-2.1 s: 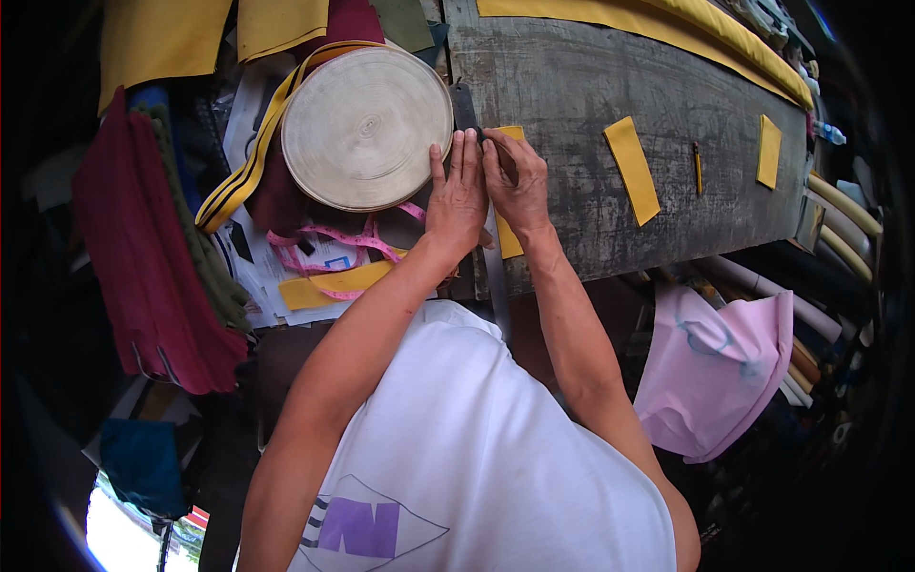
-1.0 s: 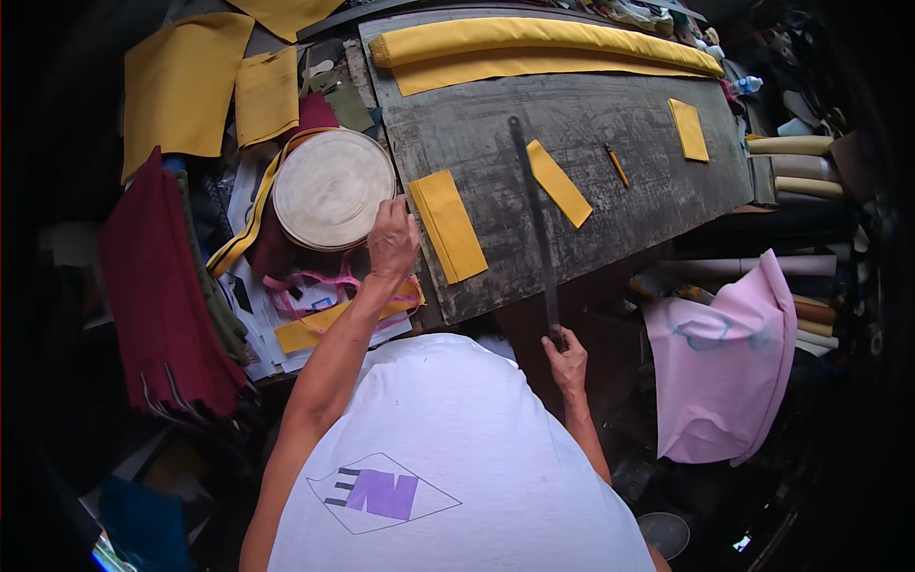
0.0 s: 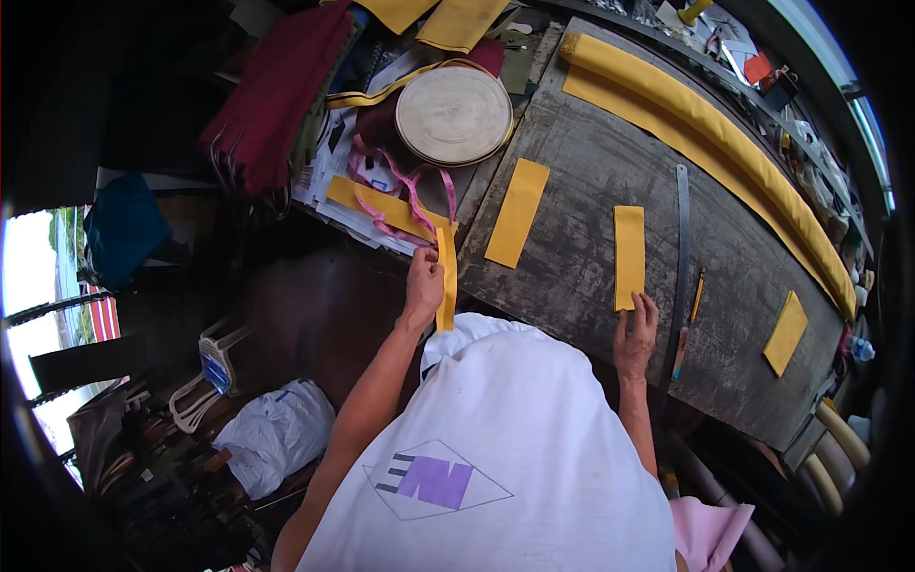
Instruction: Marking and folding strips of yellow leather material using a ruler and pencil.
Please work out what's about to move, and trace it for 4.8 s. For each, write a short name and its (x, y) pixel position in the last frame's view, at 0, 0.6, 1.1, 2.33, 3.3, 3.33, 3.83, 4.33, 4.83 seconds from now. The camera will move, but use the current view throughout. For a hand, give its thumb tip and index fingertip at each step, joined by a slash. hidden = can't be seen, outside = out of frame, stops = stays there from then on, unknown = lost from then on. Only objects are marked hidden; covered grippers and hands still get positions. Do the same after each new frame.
narrow yellow leather strip: (446, 277) (407, 336) (395, 279) (501, 187) (607, 231) (607, 231) (617, 236) stops
rectangular yellow leather piece: (516, 213) (516, 213) (516, 213) (513, 215) (617, 268) (616, 267) (616, 270) (622, 262) (625, 252)
left hand: (440, 263)/(437, 256) (416, 338)/(412, 332) (387, 275)/(397, 272) (515, 175)/(521, 167) (613, 220)/(616, 211) stops
right hand: (628, 314)/(638, 293) (565, 295)/(569, 288) (522, 228)/(550, 214) (531, 221)/(541, 206) (624, 299)/(618, 305) (622, 300)/(616, 305) (621, 303)/(615, 306) (636, 292)/(646, 286) (637, 240)/(646, 227)

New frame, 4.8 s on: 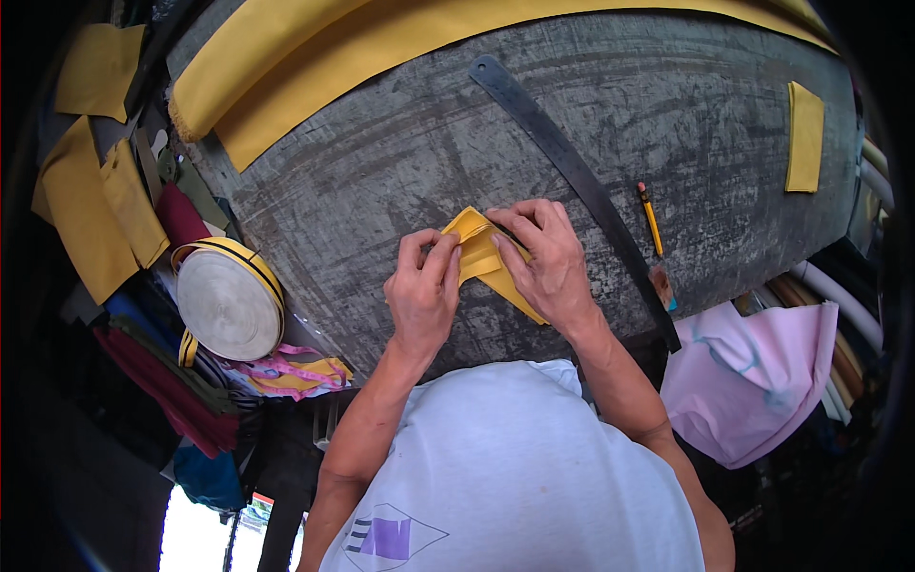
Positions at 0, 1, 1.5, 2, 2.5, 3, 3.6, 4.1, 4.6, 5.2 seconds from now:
narrow yellow leather strip: (469, 262) (468, 264) (467, 263) (470, 257) (467, 241) (280, 210) stops
rectangular yellow leather piece: (500, 267) (511, 268) (508, 264) (505, 257) (506, 241) (500, 249) (451, 264) (446, 266) (469, 272) (480, 272)
left hand: (457, 249)/(455, 234) (456, 237)/(455, 218) (453, 236)/(453, 215) (458, 222)/(447, 204) (456, 198)/(438, 182) (437, 214)/(425, 177) (407, 265)/(359, 232) (405, 268)/(372, 231) (405, 272)/(396, 233) (411, 271)/(393, 237)
right hand: (503, 241)/(502, 212) (553, 301)/(555, 274) (540, 304)/(551, 264) (523, 305)/(556, 265) (531, 268)/(552, 248) (509, 260)/(518, 235) (462, 274)/(449, 265) (447, 275)/(438, 258) (442, 267)/(432, 257) (457, 268)/(452, 261)

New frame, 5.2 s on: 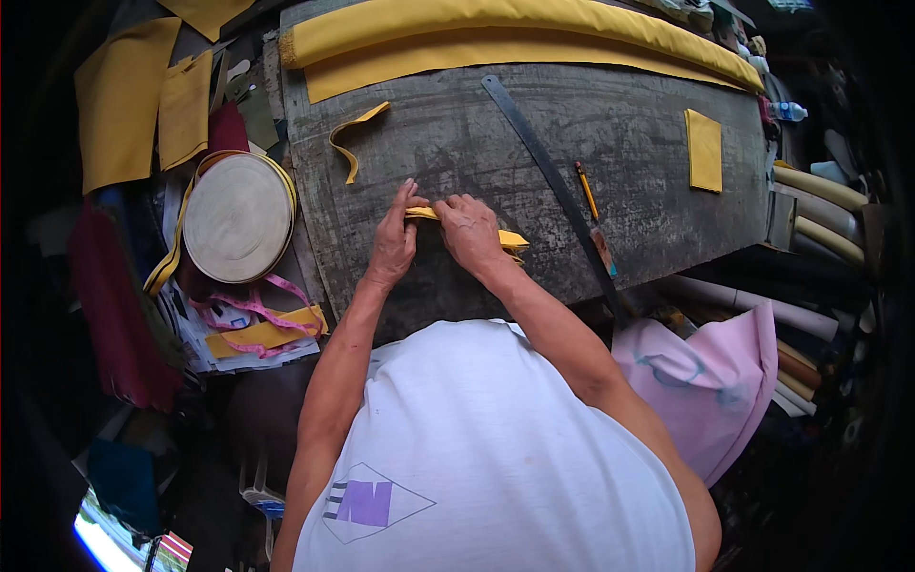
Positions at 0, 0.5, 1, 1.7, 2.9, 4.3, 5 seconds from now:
narrow yellow leather strip: (337, 132) (337, 132) (337, 132) (337, 132) (337, 132) (402, 309) (341, 402)
rectangular yellow leather piece: (466, 225) (456, 231) (444, 225) (428, 228) (441, 225) stops
left hand: (412, 219)/(413, 177) (405, 238)/(413, 223) (396, 240)/(382, 221) (401, 257)/(398, 227) (441, 268)/(419, 231) (415, 320)/(381, 283) (347, 399)/(352, 382)
right hand: (448, 223)/(445, 215) (512, 236)/(507, 224) (502, 219)/(512, 200) (473, 235)/(456, 210) (468, 250)/(462, 224) (419, 322)/(411, 289) (357, 383)/(342, 363)

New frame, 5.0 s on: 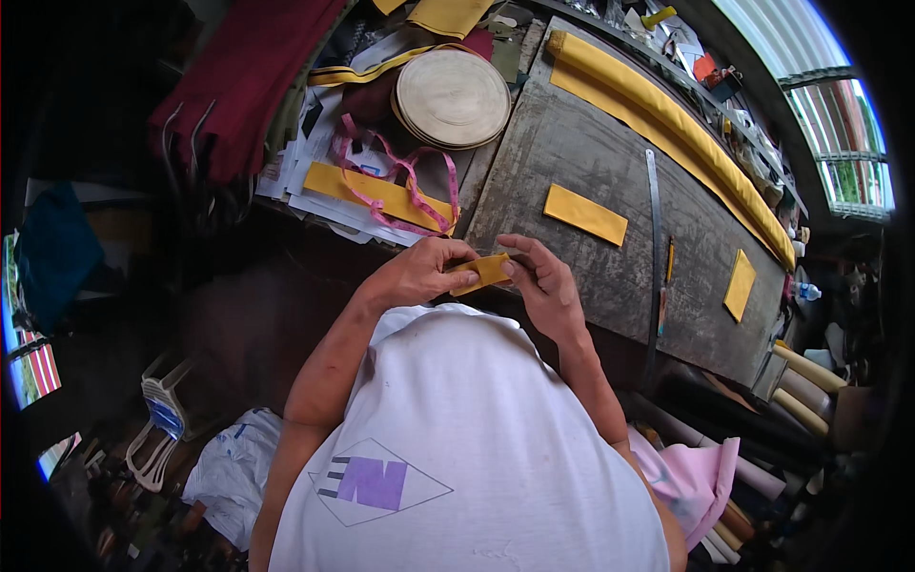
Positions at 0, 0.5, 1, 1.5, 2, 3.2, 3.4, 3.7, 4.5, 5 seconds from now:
narrow yellow leather strip: (480, 273) (437, 266) (441, 256) (454, 270) (465, 238) (447, 250) (451, 252) (453, 246) (463, 240) (468, 259)
left hand: (480, 278)/(482, 271) (433, 267)/(442, 269) (444, 266)/(439, 264) (454, 276)/(451, 275) (475, 252)/(469, 249) (431, 237)/(438, 240) (438, 242)/(444, 242) (444, 238)/(449, 238) (454, 224)/(463, 235) (470, 261)/(470, 261)
right hand: (506, 266)/(501, 242) (462, 266)/(459, 251) (461, 256)/(464, 242) (470, 264)/(470, 257) (473, 246)/(479, 224) (459, 265)/(462, 261) (459, 264)/(466, 260) (464, 251)/(467, 251) (477, 245)/(475, 249) (475, 265)/(479, 270)

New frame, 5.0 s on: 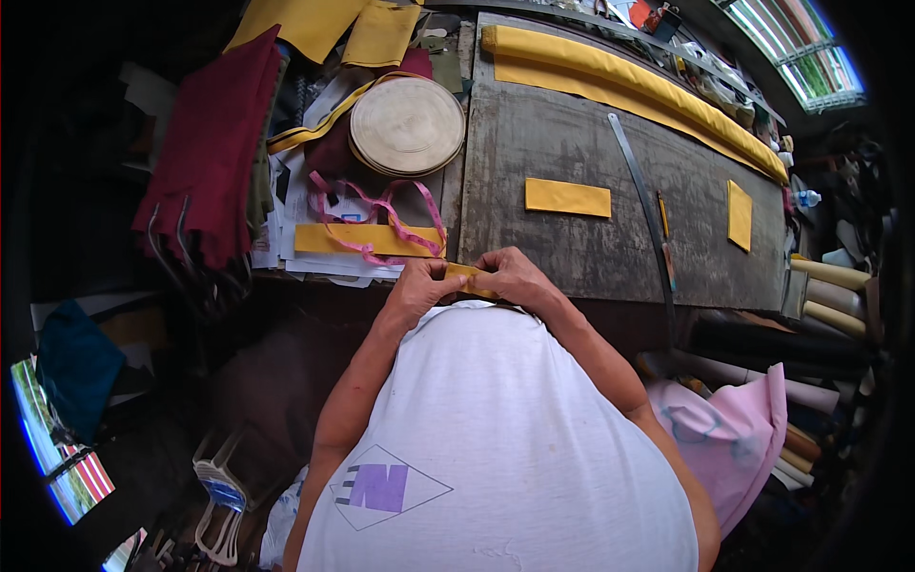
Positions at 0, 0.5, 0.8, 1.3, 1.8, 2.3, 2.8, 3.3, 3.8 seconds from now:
yellow pencil: (663, 216) (663, 216) (663, 216) (663, 216) (663, 216) (663, 216) (654, 210) (597, 257) (600, 257)
narrow yellow leather strip: (465, 277) (484, 287) (494, 285) (518, 273) (542, 262) (559, 265) (555, 265) (543, 261) (541, 261)
left hand: (467, 278)/(468, 278) (478, 286)/(476, 287) (490, 283)/(488, 286) (513, 271)/(510, 276) (522, 256)/(518, 260) (541, 259)/(534, 264) (540, 258)/(524, 259) stops
right hand: (473, 281)/(478, 284) (499, 290)/(499, 290) (506, 289)/(505, 289) (542, 278)/(541, 272) (614, 281)/(615, 282) (665, 224)/(671, 217) (644, 219)/(651, 214) (573, 255)/(570, 259) (572, 257)/(568, 257)

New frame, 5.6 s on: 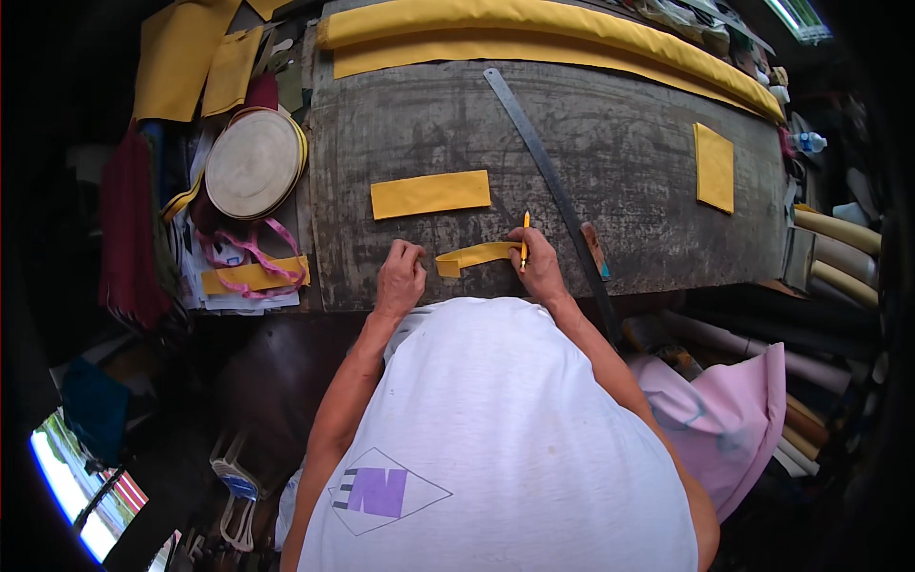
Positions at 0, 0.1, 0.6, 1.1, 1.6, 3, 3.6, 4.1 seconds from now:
long steel ruler: (558, 193) (558, 193) (558, 193) (560, 199) (547, 197) (419, 226) stops
yellow pencil: (525, 242) (525, 243) (557, 234) (615, 286) (599, 307) (540, 191) (534, 172) (481, 192)
narrow yellow leather strip: (476, 255) (479, 255) (501, 238) (504, 237) (504, 237) (487, 205) (483, 191) (490, 188)
left hand: (426, 263)/(424, 253) (432, 264)/(429, 252) (441, 254)/(439, 243) (403, 221)/(403, 200) (405, 207)/(408, 191) (450, 212)/(448, 206) (443, 194)/(431, 179) (442, 193)/(428, 174)
right hand: (513, 252)/(513, 241) (516, 249)/(518, 235) (547, 238)/(552, 222) (598, 286)/(613, 281) (584, 298)/(588, 300) (530, 205)/(536, 197) (523, 185)/(530, 172) (483, 214)/(478, 183)

